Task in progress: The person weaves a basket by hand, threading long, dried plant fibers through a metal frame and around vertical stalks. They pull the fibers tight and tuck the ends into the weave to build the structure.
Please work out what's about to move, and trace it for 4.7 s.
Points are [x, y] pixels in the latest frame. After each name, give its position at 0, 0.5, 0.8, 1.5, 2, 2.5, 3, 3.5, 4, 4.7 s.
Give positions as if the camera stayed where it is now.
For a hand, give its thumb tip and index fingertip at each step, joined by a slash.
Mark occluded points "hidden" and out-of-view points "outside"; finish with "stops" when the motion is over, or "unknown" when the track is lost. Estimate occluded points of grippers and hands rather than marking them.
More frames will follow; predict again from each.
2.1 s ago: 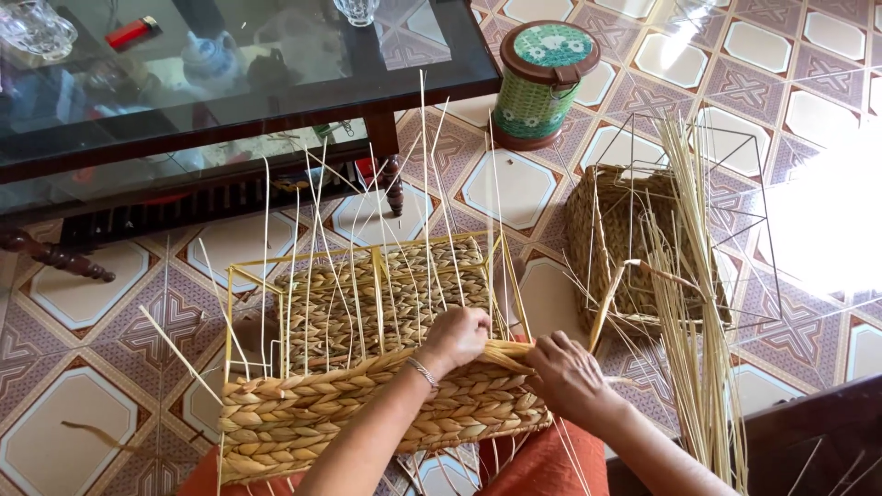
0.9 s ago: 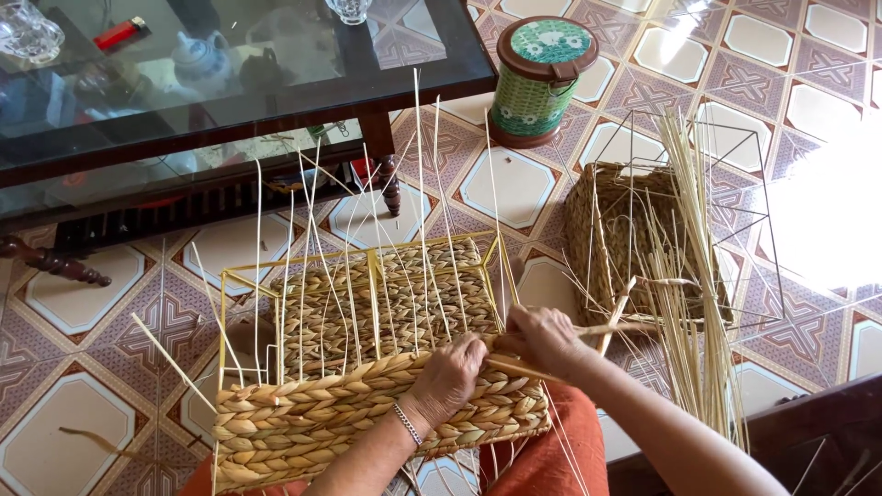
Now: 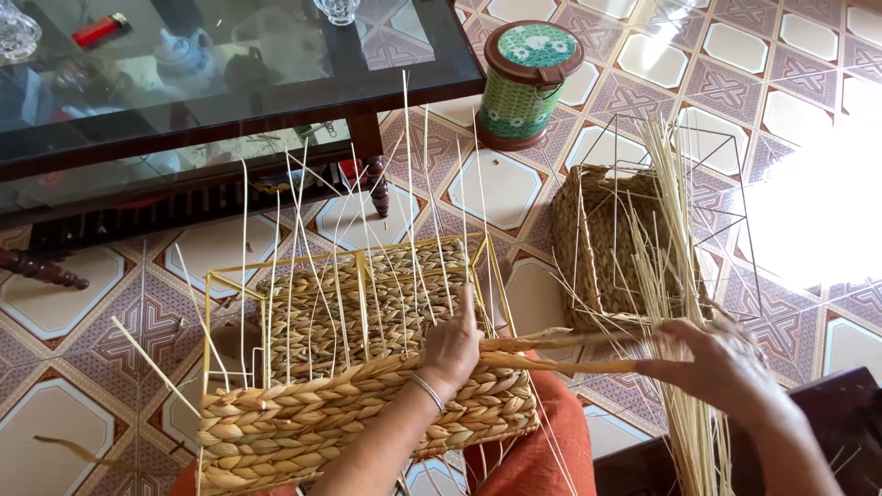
long dried fiber strand: [593, 366] [641, 353] [595, 267] [567, 289] [514, 244] [504, 223] [510, 221] [482, 225] [547, 294] [592, 318]
short dried fiber strand: [579, 339] [540, 333] [522, 346] [587, 358] [554, 329] [571, 343] [548, 347] [526, 352] [504, 356] [517, 351]
left hand: [477, 327]/[458, 284] [482, 326]/[488, 328] [489, 358]/[494, 351] [514, 327]/[505, 325] [499, 327]/[495, 314] [488, 329]/[489, 326] [485, 321]/[488, 323] [480, 328]/[490, 312] [486, 345]/[475, 341] [494, 319]/[495, 322]
right hand: [636, 349]/[649, 319] [543, 363]/[553, 371] [510, 308]/[508, 300] [584, 285]/[623, 273] [594, 308]/[607, 306] [501, 330]/[502, 324] [504, 332]/[506, 333] [509, 329]/[506, 332] [516, 323]/[515, 320] [538, 364]/[535, 348]

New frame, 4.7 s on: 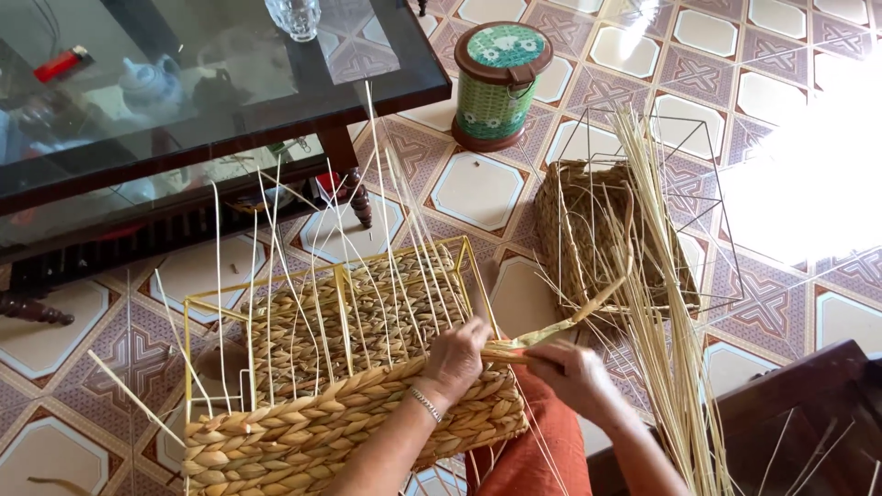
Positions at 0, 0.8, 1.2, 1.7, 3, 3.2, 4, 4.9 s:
long dried fiber strand: [579, 317] [603, 314] [609, 335] [607, 347] [608, 333] [610, 332] [607, 334] [583, 365]
short dried fiber strand: [507, 355] [477, 271] [479, 281] hidden [493, 321] [494, 319] hidden [470, 299]
left hand: [482, 325]/[484, 327] [482, 332]/[474, 328] [489, 330]/[471, 310] [483, 344]/[483, 355] [490, 342]/[488, 340] [485, 342]/[486, 337] [485, 344]/[486, 336] [498, 328]/[496, 328]
right hand: [528, 367]/[525, 350] [503, 328]/[503, 328] [510, 340]/[533, 330] [502, 344]/[496, 345] [524, 324]/[533, 317] [530, 328]/[528, 319] [530, 330]/[542, 314] [518, 374]/[515, 382]

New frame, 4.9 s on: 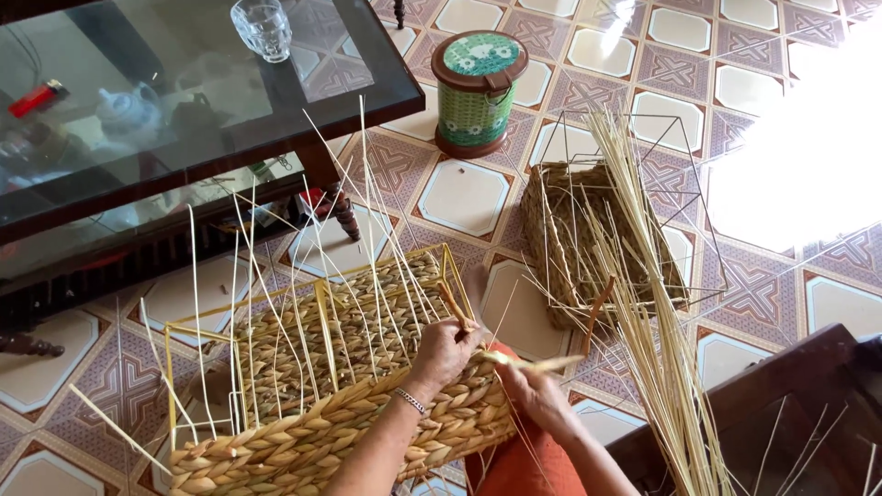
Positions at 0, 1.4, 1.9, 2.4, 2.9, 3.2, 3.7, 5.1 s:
woven basket on yellow metal frame: [336, 383] [334, 389] [337, 387] [335, 388] [341, 389] [334, 392] [335, 396] [398, 339]
long dried fiber strand: [572, 358] [504, 340] [474, 339] [457, 360] [452, 410] [444, 413] [467, 435] [502, 350]
short dried fiber strand: [452, 303] [463, 343] [457, 340] [451, 338] [444, 335] [455, 337] hidden hidden
left hand: [482, 329]/[480, 330] [456, 332]/[458, 332] [470, 329]/[467, 319] [425, 395]/[422, 389] [432, 439]/[420, 437] [446, 353]/[449, 357] [461, 359]/[459, 360] outside
right hand: [508, 373]/[506, 381] [493, 326]/[473, 348] [501, 331]/[480, 342] [483, 350]/[479, 324] [470, 333]/[467, 326] [469, 340]/[466, 335] [458, 339]/[455, 323] [489, 297]/[497, 297]

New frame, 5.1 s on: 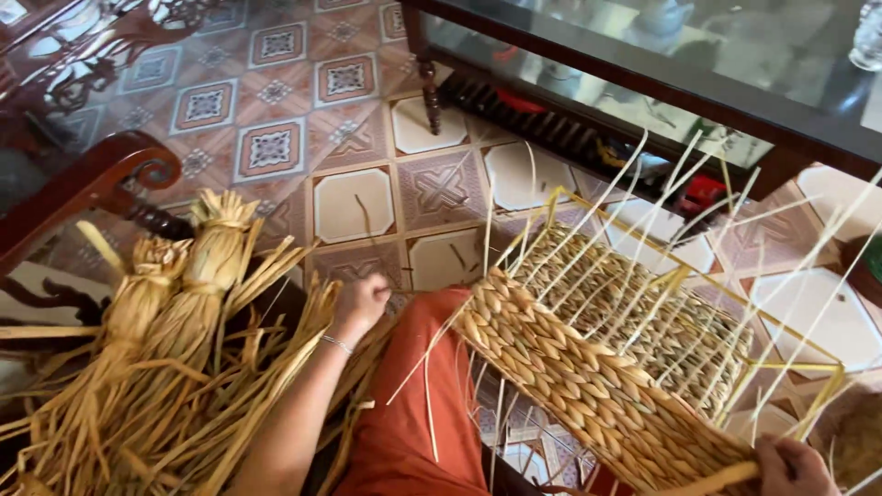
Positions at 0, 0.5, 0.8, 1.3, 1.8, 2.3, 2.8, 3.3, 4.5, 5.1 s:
woven basket on yellow metal frame: [627, 358] [630, 353] [619, 376] [617, 356] [617, 363] [622, 366] [607, 360] [624, 365] [622, 365] [605, 361]
long dried fiber strand: [710, 481] [711, 473] [680, 495] outside outside [639, 346] [693, 347] [651, 482] [702, 432] [684, 336]
dried tan fiber strand: hidden [381, 325] [537, 327] [587, 364] [589, 356] [581, 359] [558, 383] [717, 430] [566, 373] [572, 378]
left hand: [387, 289]/[384, 286] [417, 293]/[408, 290] [597, 338]/[588, 345] [774, 463]/[766, 447] [736, 481]/[753, 465] [719, 414]/[729, 424] [745, 421]/[735, 417] [747, 448]/[762, 414] [671, 407]/[683, 403] [706, 414]/[704, 415]
right hand: [762, 438]/[769, 448] [767, 437]/[776, 436] [774, 462]/[790, 450] [758, 488]/[766, 483] [769, 457]/[783, 456] [751, 465]/[752, 443] [757, 459]/[754, 451] [736, 452]/[732, 446] [740, 457]/[728, 435] [734, 451]/[732, 453]

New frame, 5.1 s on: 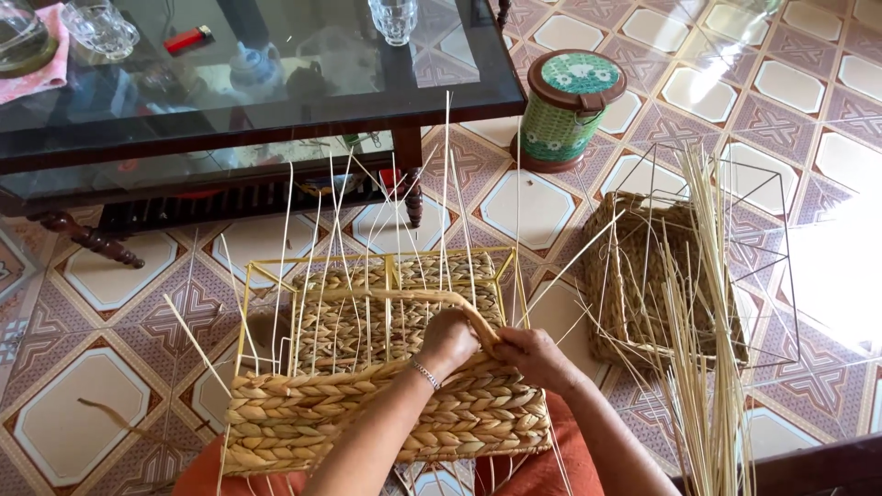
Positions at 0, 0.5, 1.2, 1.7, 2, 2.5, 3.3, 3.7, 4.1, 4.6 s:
long dried fiber strand: [420, 295] [420, 372] [441, 388] [467, 363] [428, 306] [429, 294] [424, 423] [447, 399] [424, 353] [410, 257]
dried tan fiber strand: [372, 400] [455, 335] [445, 355] [361, 373] [354, 376] [351, 389] [352, 371] [362, 371] [320, 378] [343, 376]
left hand: [475, 334]/[476, 335] [473, 362]/[476, 352] [432, 361]/[431, 360] [448, 371]/[451, 359] [465, 348]/[464, 340] [462, 323]/[458, 323] [418, 352]/[423, 349] [442, 415]/[429, 381] [391, 346]/[392, 347] [444, 332]/[446, 333]
right hand: [496, 349]/[498, 349] [485, 338]/[486, 330] [480, 331]/[486, 333] [470, 352]/[466, 340] [473, 347]/[477, 341] [480, 342]/[482, 342] [467, 342]/[470, 343] [463, 338]/[472, 326] [459, 355]/[450, 340] [466, 344]/[467, 344]

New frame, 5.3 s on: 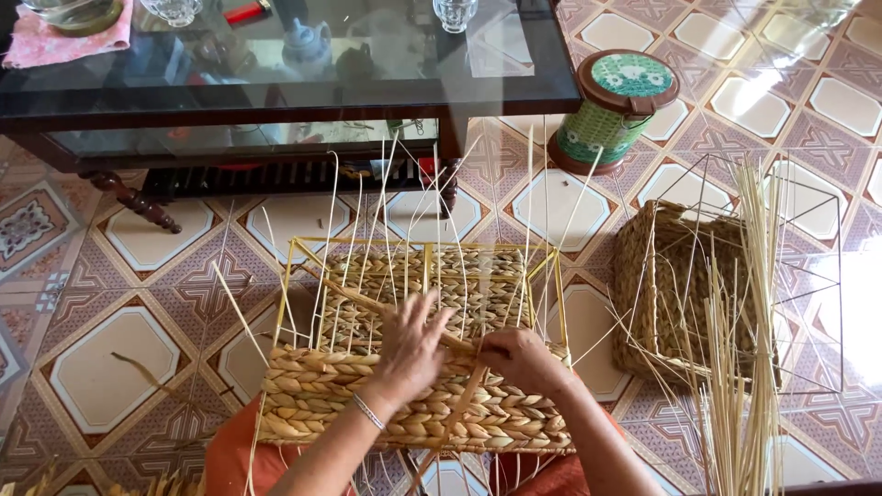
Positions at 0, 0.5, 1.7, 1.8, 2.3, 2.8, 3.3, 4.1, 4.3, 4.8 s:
woven basket on yellow metal frame: [419, 350] [423, 346] [427, 349] [426, 352] [426, 355] [431, 350] [454, 335] [446, 332] [439, 347] [435, 352]
long dried fiber strand: [458, 411] [459, 400] [410, 347] [413, 319] [449, 404] [444, 416] [454, 424] [454, 418] [441, 431] [489, 355]
dried tan fiber strand: [379, 306] [361, 368] [363, 364] [368, 370] [394, 310] [376, 362] [427, 359] [426, 354] [417, 361] [377, 367]
dried golden fiber strand: hidden hidden hidden hidden hidden hidden hidden outside [241, 459] [332, 366]
left hand: [446, 336]/[449, 318] [439, 398]/[451, 348] [451, 313]/[450, 321] [445, 313]/[456, 328] [453, 340]/[468, 323] [419, 372]/[419, 373] [312, 370]/[294, 367] [196, 451]/[190, 452] [283, 391]/[284, 386] [458, 349]/[461, 336]
right hand: [480, 356]/[477, 350] [480, 329]/[487, 329] [486, 359]/[468, 338] [476, 351]/[476, 338] [470, 349]/[468, 351] [472, 335]/[481, 344] [492, 344]/[490, 335] [490, 341]/[486, 332] [490, 341]/[489, 334] [493, 361]/[493, 353]

